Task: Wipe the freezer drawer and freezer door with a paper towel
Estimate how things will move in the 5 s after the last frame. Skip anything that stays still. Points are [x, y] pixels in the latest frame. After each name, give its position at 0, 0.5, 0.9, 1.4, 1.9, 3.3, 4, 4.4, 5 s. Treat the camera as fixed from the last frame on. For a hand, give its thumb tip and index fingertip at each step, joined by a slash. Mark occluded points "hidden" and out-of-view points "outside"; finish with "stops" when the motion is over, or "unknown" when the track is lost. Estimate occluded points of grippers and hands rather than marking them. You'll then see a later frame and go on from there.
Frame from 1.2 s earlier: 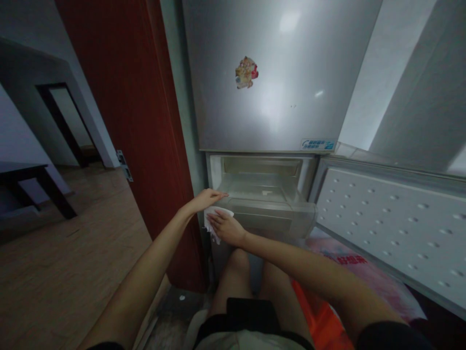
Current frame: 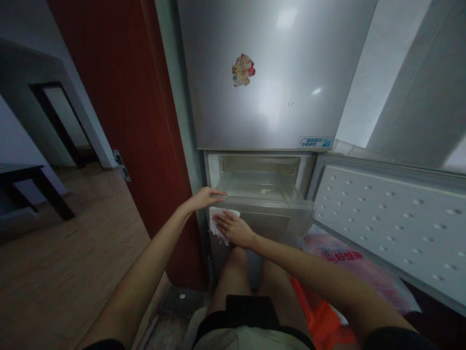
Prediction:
white paper towel: [224, 223] [228, 231] [226, 229] [226, 225] [226, 221] [274, 256] [301, 228] [297, 236] [295, 240]
left hand: [224, 200]/[227, 195] [224, 200]/[227, 195] [224, 200]/[227, 195] [224, 200]/[227, 195] [224, 200]/[227, 195] [224, 200]/[227, 195] [253, 200]/[250, 200] [254, 200]/[249, 202] [255, 212]/[248, 203]
right hand: [221, 233]/[217, 227] [226, 238]/[220, 233] [224, 238]/[219, 232] [223, 233]/[218, 229] [222, 233]/[217, 228] [282, 256]/[279, 250] [303, 221]/[301, 221] [300, 229]/[302, 226] [297, 233]/[294, 233]

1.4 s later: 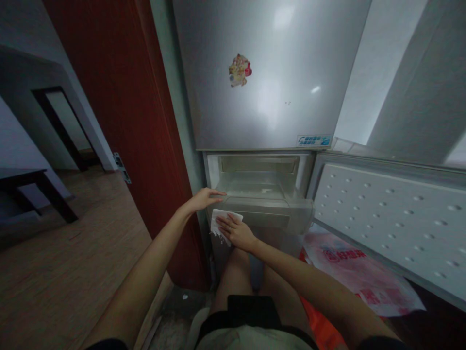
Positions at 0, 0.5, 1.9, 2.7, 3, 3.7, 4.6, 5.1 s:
white paper towel: [226, 225] [226, 221] [274, 255] [300, 227] [297, 234] [295, 238] [293, 223] hidden
left hand: [223, 200]/[226, 195] [223, 200]/[226, 195] [223, 200]/[226, 195] [252, 199]/[250, 199] [254, 199]/[248, 201] [255, 211]/[247, 202] stops
right hand: [223, 233]/[219, 229] [222, 233]/[217, 228] [282, 255]/[280, 249] [302, 220]/[300, 219] [299, 228]/[302, 225] [297, 231]/[294, 232] [296, 218]/[292, 219] unknown

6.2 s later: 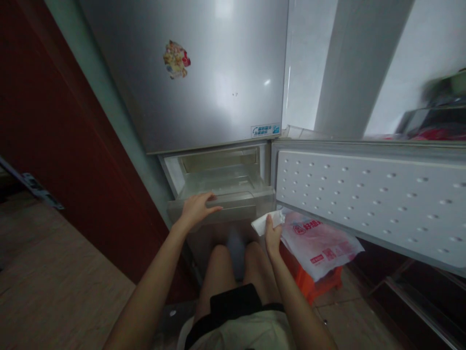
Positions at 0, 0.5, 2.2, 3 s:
white paper towel: [268, 223] [275, 208] [268, 224] [262, 224]
right hand: [269, 215]/[266, 219] [276, 202]/[271, 207] [269, 218]/[265, 225] [262, 218]/[259, 225]

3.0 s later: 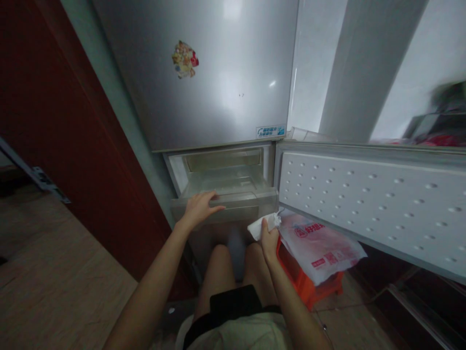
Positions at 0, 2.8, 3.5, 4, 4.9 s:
white paper towel: [264, 226] [233, 223] [235, 211] [233, 210] [243, 211]
left hand: [225, 208]/[218, 200] [220, 200]/[219, 199] [202, 190]/[205, 191] [199, 187]/[202, 192] [200, 189]/[202, 195]
right hand: [264, 219]/[261, 226] [234, 224]/[233, 218] [236, 213]/[237, 203] [232, 215]/[234, 201] [244, 214]/[244, 202]

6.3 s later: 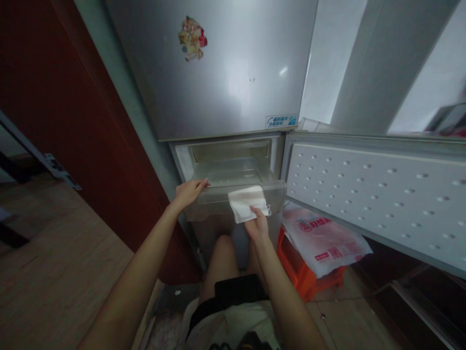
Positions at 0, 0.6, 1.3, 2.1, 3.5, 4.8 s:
white paper towel: [248, 203] [219, 204] [247, 204] [246, 201] [220, 204] [225, 204]
right hand: [249, 208]/[251, 195] [219, 207]/[222, 197] [248, 207]/[250, 198] [247, 205]/[249, 195] [221, 208]/[224, 197] [225, 208]/[228, 198]

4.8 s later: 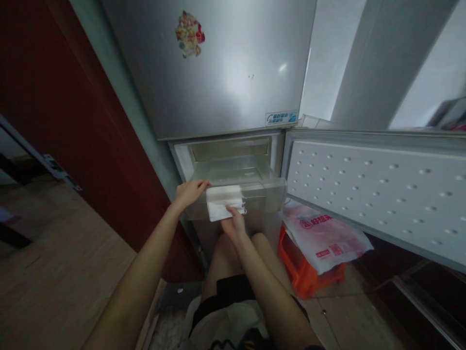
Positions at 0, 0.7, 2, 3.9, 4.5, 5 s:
white paper towel: [225, 202] [252, 205] [250, 206] [220, 209] [245, 210] [234, 214]
right hand: [225, 206]/[228, 197] [254, 209]/[255, 198] [254, 207]/[253, 197] [222, 209]/[225, 203] [247, 213]/[251, 206] [236, 226]/[233, 218]

